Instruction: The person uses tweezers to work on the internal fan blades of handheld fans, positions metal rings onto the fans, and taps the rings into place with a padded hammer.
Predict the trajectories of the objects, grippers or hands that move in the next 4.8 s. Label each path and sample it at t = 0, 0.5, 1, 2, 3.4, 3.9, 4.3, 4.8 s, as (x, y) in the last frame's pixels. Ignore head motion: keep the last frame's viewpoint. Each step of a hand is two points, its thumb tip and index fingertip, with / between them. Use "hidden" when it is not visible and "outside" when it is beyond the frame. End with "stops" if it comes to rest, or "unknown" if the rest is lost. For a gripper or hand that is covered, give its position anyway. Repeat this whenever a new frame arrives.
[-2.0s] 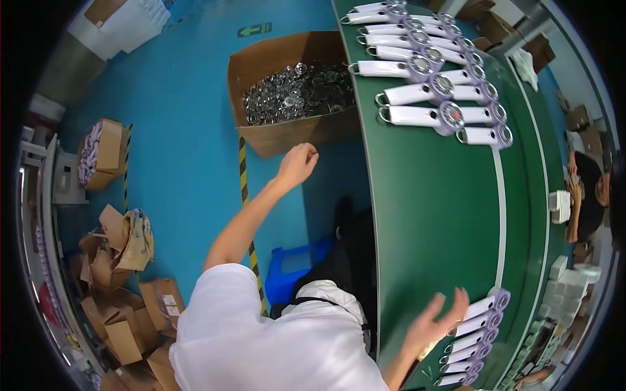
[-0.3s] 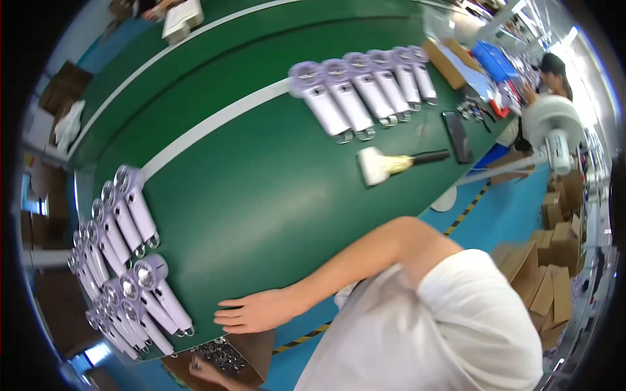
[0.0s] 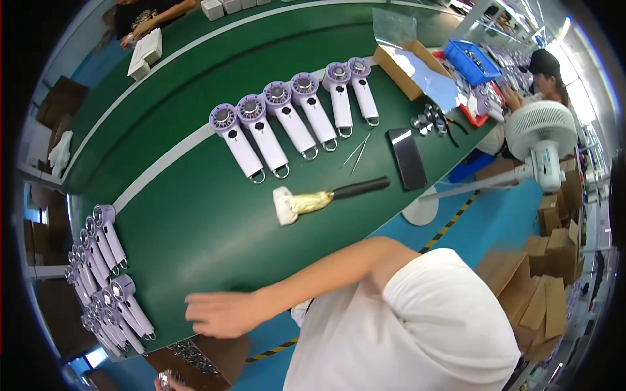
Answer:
padded hammer with black handle: (318, 200) (344, 194) (345, 191) (345, 191) (345, 191) (345, 191) (346, 188) (264, 158)
lavender handheld fan: (237, 143) (237, 143) (237, 143) (220, 161) (253, 223) (254, 215) (219, 227) (220, 232)
bunch of chrome rings: (169, 379) (280, 230) (279, 215) (283, 220) stops
chrome ring: hidden hidden hidden (265, 172) (249, 213) (261, 201) (195, 205) (197, 210)
left hand: (164, 371)/(160, 373) (286, 234)/(268, 214) (293, 227)/(254, 195) (230, 152)/(221, 158) (275, 213)/(275, 217) (273, 209)/(268, 217) (213, 205)/(231, 217) (221, 202)/(239, 218)
right hand: (215, 328)/(205, 319) (323, 211)/(308, 201) (294, 202)/(289, 186) (291, 162)/(273, 156) (261, 198)/(245, 181) (291, 212)/(254, 173) (362, 192)/(360, 176) (289, 165)/(292, 164)

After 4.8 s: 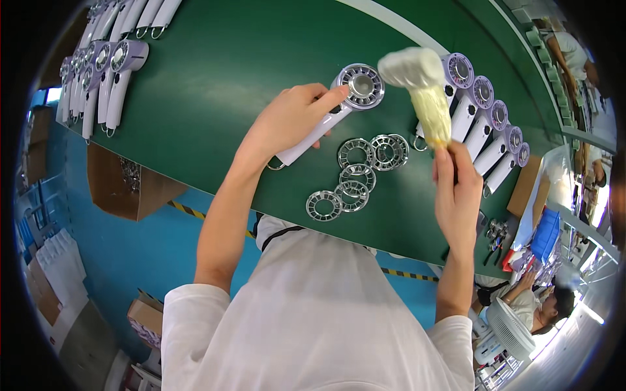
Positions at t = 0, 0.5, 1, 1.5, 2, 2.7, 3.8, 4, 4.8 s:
padded hammer with black handle: (435, 122) (413, 103) (451, 121) (437, 134) (423, 134) (439, 211) (463, 227) stops
lavender handheld fan: (325, 119) (329, 120) (326, 117) (326, 118) (322, 113) outside outside stops
lavender handheld fan: (446, 93) (446, 93) (446, 93) (446, 93) (446, 93) (446, 93) (441, 101) (438, 84) (419, 188)
chrome ring: (361, 86) (359, 82) (362, 84) (364, 86) (361, 82) outside outside stops
chrome ring: (324, 205) (324, 205) (324, 205) (324, 205) (324, 205) (324, 205) (397, 188) (421, 196) (446, 161)
left hand: (347, 88)/(331, 114) (351, 90)/(333, 118) (350, 89)/(330, 117) (350, 88)/(330, 118) (345, 85)/(327, 114) outside (447, 96)/(416, 77) (443, 79)/(415, 62) (414, 189)/(394, 159)
right hand: (438, 152)/(437, 152) (424, 130)/(425, 119) (442, 149)/(444, 137) (434, 162)/(442, 147) (427, 163)/(433, 153) (440, 225)/(452, 215) (389, 216)/(403, 201) (416, 208)/(435, 190) (462, 164)/(474, 162)

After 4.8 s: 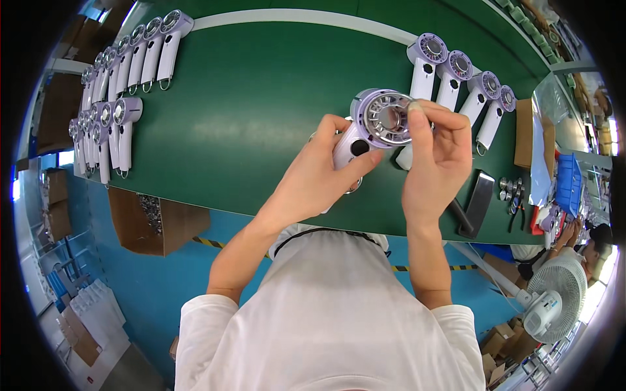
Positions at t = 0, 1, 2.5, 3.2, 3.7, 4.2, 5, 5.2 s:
padded hammer with black handle: (440, 191) hidden (322, 79) (340, 85) (346, 94) (365, 105) (441, 176) (442, 174)
lavender handheld fan: (354, 145) (342, 143) (269, 129) (271, 128) (273, 130) (273, 125) (184, 39) (186, 48)
chrome ring: (390, 117) (384, 137) (290, 88) (286, 87) (287, 89) (285, 84) (194, 13) (196, 11)
left hand: (378, 158)/(355, 138) (361, 140)/(343, 144) (282, 96)/(284, 117) (283, 94)/(284, 118) (283, 96)/(285, 118) (286, 95)/(278, 110) (202, 26)/(182, 27) (317, 26)/(302, 31)
right hand: (407, 114)/(421, 108) (391, 133)/(405, 89) (370, 104)/(368, 87) (381, 115)/(380, 96) (384, 129)/(382, 106) (398, 138)/(402, 123) (448, 198)/(457, 192) (446, 197)/(460, 187)

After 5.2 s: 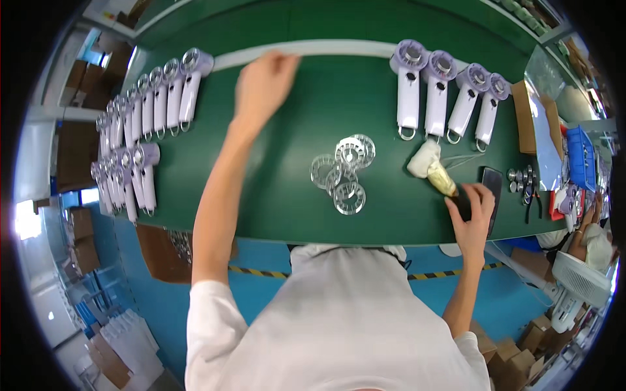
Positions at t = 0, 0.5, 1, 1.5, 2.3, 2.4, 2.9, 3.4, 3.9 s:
padded hammer with black handle: (442, 180) (428, 180) (428, 180) (428, 180) (428, 180) (428, 180) (428, 180) (428, 180) hidden
lavender handheld fan: (409, 89) (392, 81) (282, 141) (300, 181) (337, 183) (336, 184) (333, 183) (329, 183) (334, 186)
chrome ring: (349, 197) (349, 197) (349, 197) (374, 191) (362, 162) (362, 163) (370, 171) (370, 175) (372, 178)
left hand: (301, 57)/(290, 63) (410, 75)/(378, 65) (305, 125)/(293, 124) (327, 168)/(315, 166) (363, 186)/(345, 175) (359, 183)/(345, 177) (350, 181)/(345, 179) (353, 183)/(334, 178) (356, 190)/(342, 181)
right hand: (455, 200)/(467, 188) (361, 202)/(369, 191) (378, 195)/(379, 180) (388, 197)/(387, 182) (378, 155)/(381, 139) (375, 156)/(380, 142) (377, 164)/(386, 154) (382, 167)/(388, 156) (383, 170)/(383, 156)

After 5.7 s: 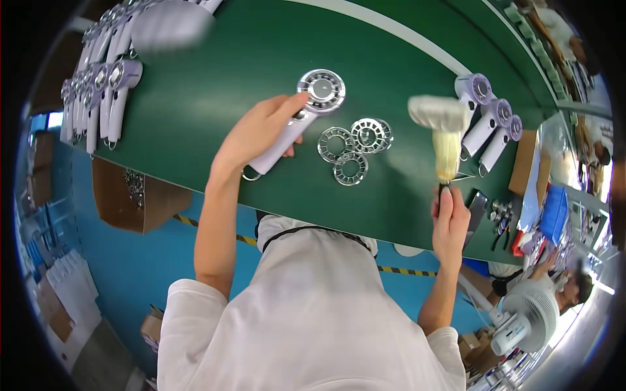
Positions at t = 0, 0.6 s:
padded hammer with black handle: (447, 158) (394, 107)
lavender handheld fan: (292, 127) (304, 141)
chrome ring: (321, 90) (335, 103)
left hand: (301, 95)/(302, 118) (320, 107)/(314, 134)
right hand: (443, 192)/(442, 189) (413, 147)/(413, 119)

